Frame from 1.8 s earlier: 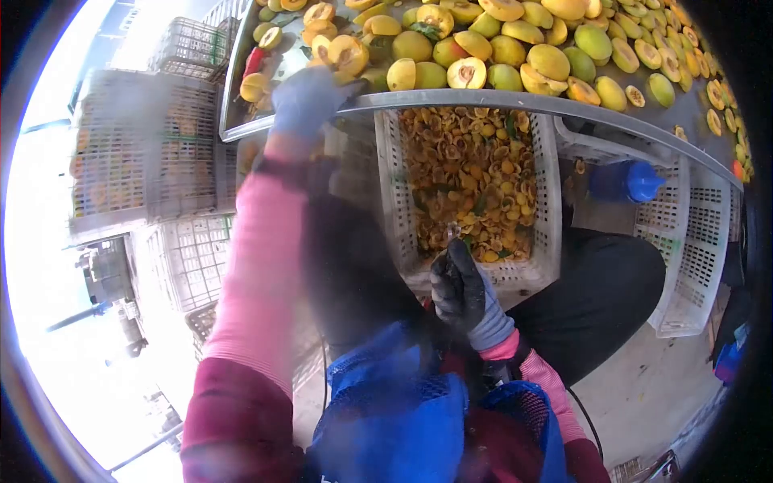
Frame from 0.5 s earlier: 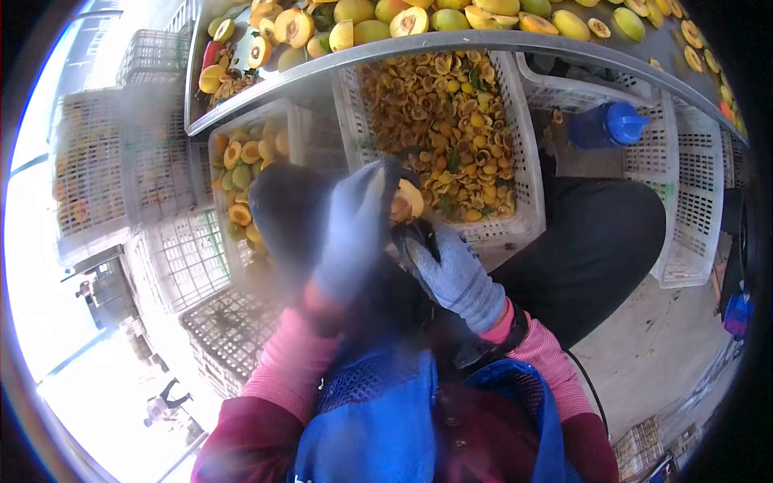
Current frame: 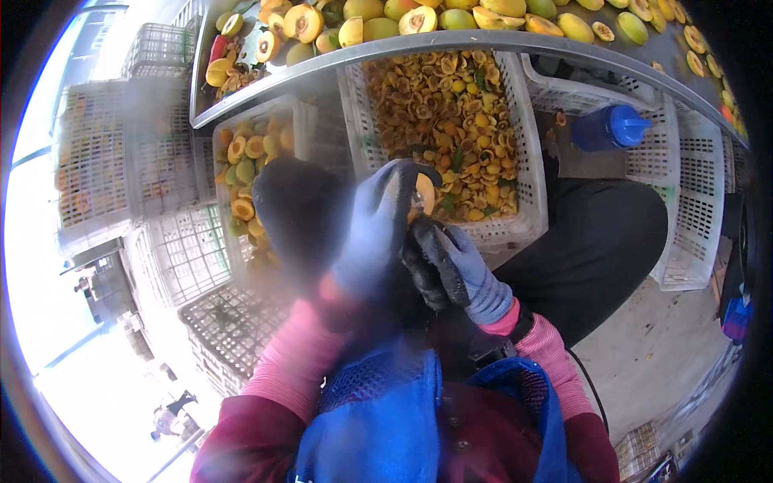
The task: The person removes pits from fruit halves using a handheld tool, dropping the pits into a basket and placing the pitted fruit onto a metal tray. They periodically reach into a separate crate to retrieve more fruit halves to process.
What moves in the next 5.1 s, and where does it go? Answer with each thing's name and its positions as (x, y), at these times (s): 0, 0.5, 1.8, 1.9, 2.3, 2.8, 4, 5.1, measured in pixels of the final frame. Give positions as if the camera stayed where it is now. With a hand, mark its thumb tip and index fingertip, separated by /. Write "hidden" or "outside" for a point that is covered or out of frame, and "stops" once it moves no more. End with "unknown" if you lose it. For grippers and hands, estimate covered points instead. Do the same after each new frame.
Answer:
metal pitting tool: (419, 217) (412, 228) (418, 170) (418, 172) (411, 177) (421, 223) (429, 224) (418, 186)
large orange fruit half: (303, 22) (303, 22) (308, 33) (325, 31) (383, 153) (408, 180) (424, 200) hidden
fruit pit: hidden hidden hidden hidden (402, 158) hidden hidden (417, 167)
left hand: (407, 171)/(424, 176) (393, 181)/(402, 174) (314, 34)/(300, 23) (330, 43)/(311, 17) (378, 142)/(378, 128) (397, 168)/(405, 161) (428, 187)/(434, 176) (278, 49)/(263, 43)
right hand: (424, 221)/(408, 247) (428, 214)/(419, 258) (428, 185)/(409, 206) (427, 195)/(401, 192) (411, 199)/(420, 169) (411, 230)/(427, 214) (438, 231)/(426, 263) (422, 189)/(404, 214)

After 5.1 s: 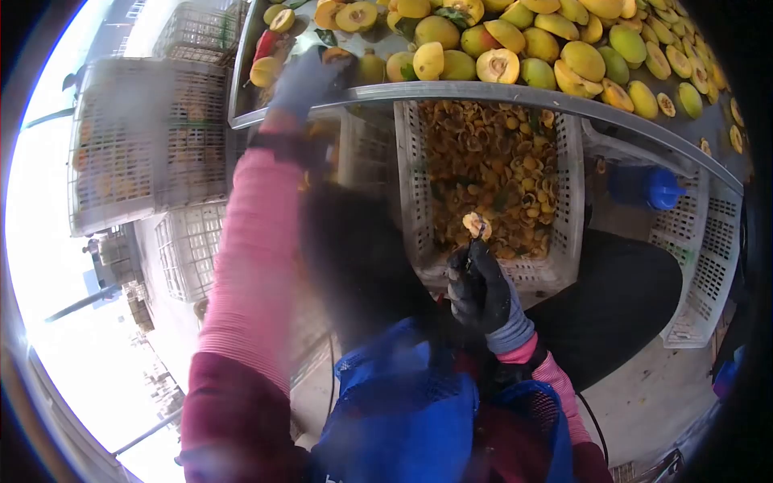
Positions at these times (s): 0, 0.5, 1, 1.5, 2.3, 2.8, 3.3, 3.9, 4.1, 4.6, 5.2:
metal pitting tool: (476, 244) (497, 213) (463, 266) (470, 278) (473, 277) (474, 232) (514, 245) (470, 267) (480, 268) (484, 270) (506, 278)
orange fruit half: (337, 59) (442, 208) (472, 249) (483, 263) (346, 251) hidden hidden hidden hidden hidden hidden
yellow-green fruit half: (370, 69) (370, 69) (370, 69) (370, 69) (370, 69) (388, 74) (415, 83) (478, 238) (492, 247) (490, 254) (433, 238)
fruit pit: hidden (444, 206) (469, 249) (477, 267) (472, 252) hidden hidden hidden hidden hidden hidden
fruit pit: hidden hidden hidden hidden hidden hidden hidden (480, 249) (498, 259) (490, 260) (506, 255)
left hand: (337, 60)/(320, 49) (449, 196)/(446, 184) (454, 224)/(466, 216) (474, 245)/(477, 231) (318, 227)/(332, 217) (369, 64)/(349, 48) (426, 113)/(417, 73) (472, 228)/(470, 212) (493, 248)/(486, 219) (497, 240)/(507, 227) (434, 238)/(424, 210)
right hand: (479, 248)/(457, 269) (493, 239)/(480, 224) (465, 284)/(474, 254) (466, 300)/(466, 276) (485, 268)/(465, 308) (480, 241)/(461, 263) (518, 259)/(488, 275) (470, 285)/(474, 254) (475, 291)/(483, 257) (494, 286)/(475, 269) (514, 265)/(500, 302)

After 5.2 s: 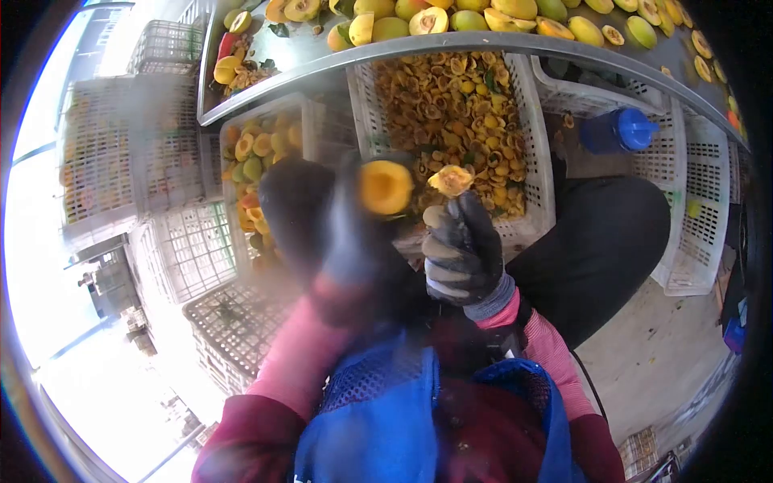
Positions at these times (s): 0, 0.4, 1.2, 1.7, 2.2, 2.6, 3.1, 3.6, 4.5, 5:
metal pitting tool: (455, 205) (431, 191) (415, 179) (429, 205) (435, 203) (436, 227) (445, 202) (463, 160) (436, 204) (449, 187)
large yellow fruit half: (361, 29) (361, 29) (418, 146) (430, 170) (439, 180) (443, 202) (258, 185) hidden hidden hidden
blushed green fruit half: (341, 37) (341, 37) (341, 37) (341, 37) (341, 37) (341, 37) (341, 37) (352, 32) (441, 167) (436, 167)
fruit pit: hidden hidden (416, 151) (427, 178) (435, 189) (437, 208) hidden hidden hidden hidden
fruit pit: hidden hidden hidden hidden hidden hidden hidden hidden (442, 171) (440, 191)
left hand: (382, 183)/(372, 160) (260, 139)/(247, 132) (400, 121)/(411, 112) (414, 143)/(425, 141) (425, 151)/(438, 148) (428, 163)/(450, 185) (267, 180)/(256, 162) (353, 37)/(336, 9) (438, 153)/(443, 137) (434, 158)/(440, 139)
right hand: (465, 194)/(450, 227) (443, 192)/(423, 224) (416, 199)/(422, 187) (424, 221)/(432, 193) (443, 222)/(427, 215) (449, 228)/(426, 259) (458, 195)/(438, 222) (464, 168)/(447, 194) (433, 224)/(427, 203) (445, 220)/(431, 204)

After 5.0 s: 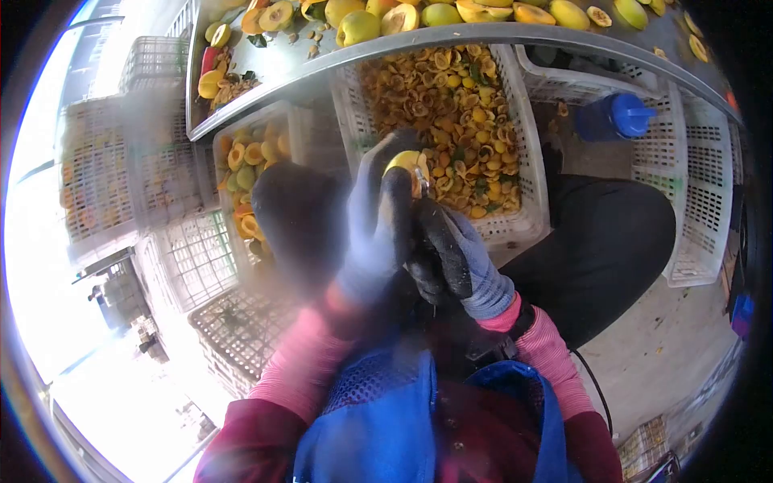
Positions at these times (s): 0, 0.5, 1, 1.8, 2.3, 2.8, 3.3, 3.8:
metal pitting tool: (422, 193) (418, 240) (426, 234) (430, 170) (437, 142) (397, 222) (407, 234) (406, 228)
blushed green fruit half: (406, 174) (425, 201) (379, 195) hidden hidden hidden hidden hidden
green fruit half: (358, 29) (358, 29) (358, 29) (356, 12) (396, 178) (389, 192) (408, 207) (400, 204)
left hand: (397, 168)/(408, 145) (410, 203)/(410, 180) (400, 217)/(360, 167) (371, 27)/(347, 7) (401, 197)/(389, 139) (374, 175)/(383, 169) (395, 189)/(400, 180) (403, 191)/(414, 177)
right hand: (418, 228)/(404, 212) (433, 229)/(423, 269) (439, 218)/(421, 257) (441, 176)/(420, 198) (425, 157)/(408, 168) (399, 235)/(409, 209) (404, 252)/(409, 228) (412, 232)/(400, 261)

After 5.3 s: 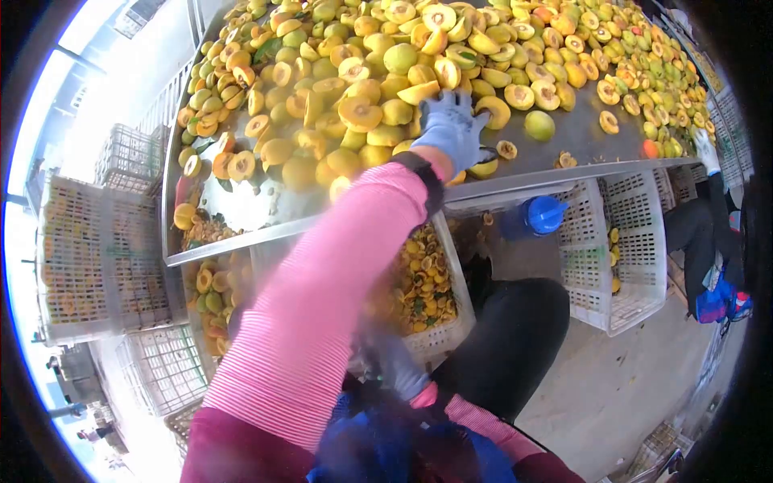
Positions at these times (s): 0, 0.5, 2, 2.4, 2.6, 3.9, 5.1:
metal pitting tool: hidden hidden (354, 347) (352, 355) (355, 363) (368, 312) (353, 361)
orange-yellow fruit half: hidden hidden hidden hidden hidden (265, 239) (352, 349)
left hand: (489, 150)/(484, 114) (340, 165)/(331, 133) (343, 337)/(343, 314) (345, 336)/(348, 321) (350, 344)/(353, 328) (272, 252)/(264, 238) (343, 336)/(353, 329)
right hand: (362, 340)/(357, 341) (379, 345)/(375, 332) (360, 357)/(355, 344) (357, 369)/(349, 362) (361, 366)/(350, 390) (369, 329)/(360, 341) (359, 366)/(346, 381)

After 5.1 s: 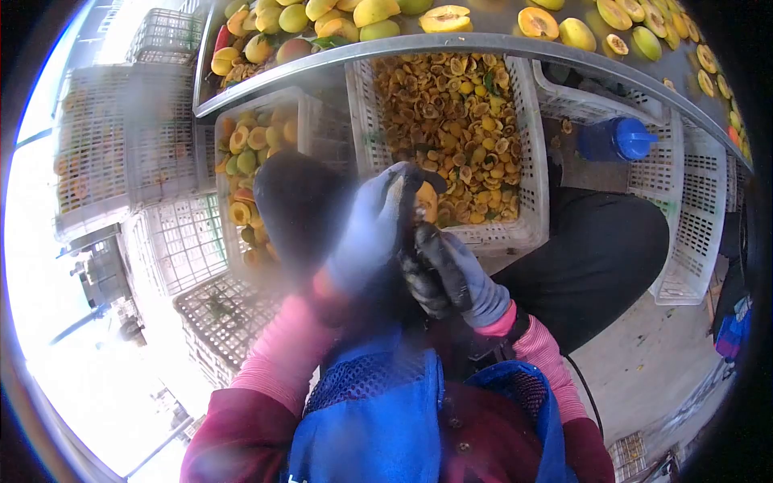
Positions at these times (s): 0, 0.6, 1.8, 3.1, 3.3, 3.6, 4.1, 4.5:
metal pitting tool: (419, 222) (432, 202) (449, 168) (433, 211) (433, 228) (425, 225) (418, 194) (427, 167)
orange-yellow fruit half: (422, 203) (303, 192) hidden hidden hidden hidden hidden hidden
yellow-green fruit half: hidden hidden (414, 149) (436, 187) (434, 197) (396, 189) hidden hidden
left hand: (415, 180)/(427, 177) (302, 194)/(289, 166) (412, 145)/(407, 131) (432, 180)/(440, 162) (430, 176)/(450, 176) (401, 182)/(402, 166) (251, 89)/(235, 88) (309, 49)/(291, 42)
right hand: (426, 230)/(403, 250) (445, 200)/(425, 227) (453, 195)/(455, 170) (441, 222)/(431, 253) (446, 212)/(433, 252) (439, 207)/(418, 245) (429, 191)/(408, 223) (433, 173)/(415, 199)

